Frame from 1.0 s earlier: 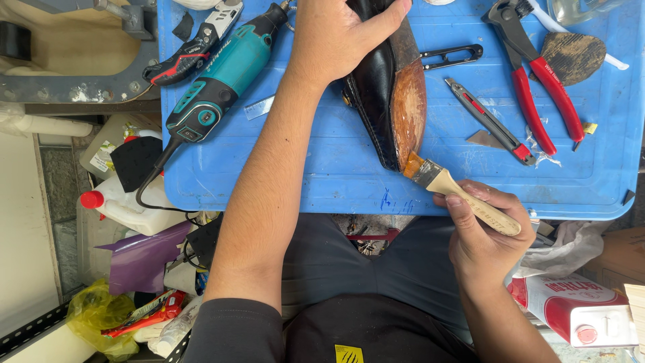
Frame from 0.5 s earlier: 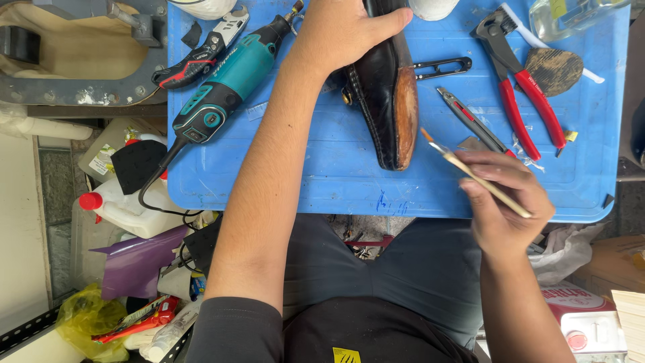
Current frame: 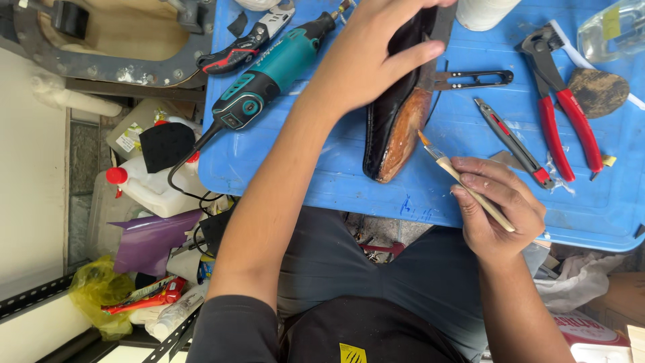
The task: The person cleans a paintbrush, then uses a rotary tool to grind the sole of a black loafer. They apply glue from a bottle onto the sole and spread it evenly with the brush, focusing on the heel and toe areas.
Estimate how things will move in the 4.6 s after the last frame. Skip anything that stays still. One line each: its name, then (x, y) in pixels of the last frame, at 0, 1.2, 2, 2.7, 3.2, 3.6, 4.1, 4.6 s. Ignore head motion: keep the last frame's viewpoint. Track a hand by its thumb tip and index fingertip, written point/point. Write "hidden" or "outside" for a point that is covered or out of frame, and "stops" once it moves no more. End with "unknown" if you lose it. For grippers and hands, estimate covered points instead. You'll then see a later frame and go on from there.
wooden-handled paintbrush: (466, 185) (457, 186) (458, 178) (458, 197) (462, 198) (458, 205) (452, 208) (452, 209)
right hand: (451, 184)/(470, 179) (439, 188)/(450, 180) (442, 178)/(458, 170) (445, 196)/(454, 193) (451, 198)/(464, 194) (447, 201)/(456, 197) (440, 207)/(453, 203) (439, 208)/(450, 205)

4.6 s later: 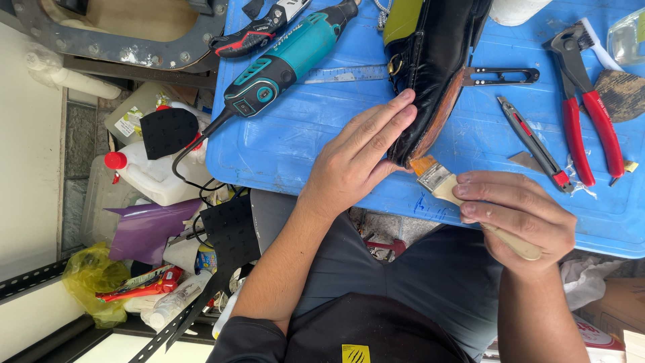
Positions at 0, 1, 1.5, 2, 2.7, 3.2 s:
wooden-handled paintbrush: (474, 207) (535, 187) (518, 142) (507, 143) (537, 134) (523, 148)
right hand: (459, 205)/(472, 202) (516, 186)/(531, 176) (527, 148)/(531, 139) (517, 148)/(526, 142) (515, 147)/(534, 130) (507, 158)/(522, 150)

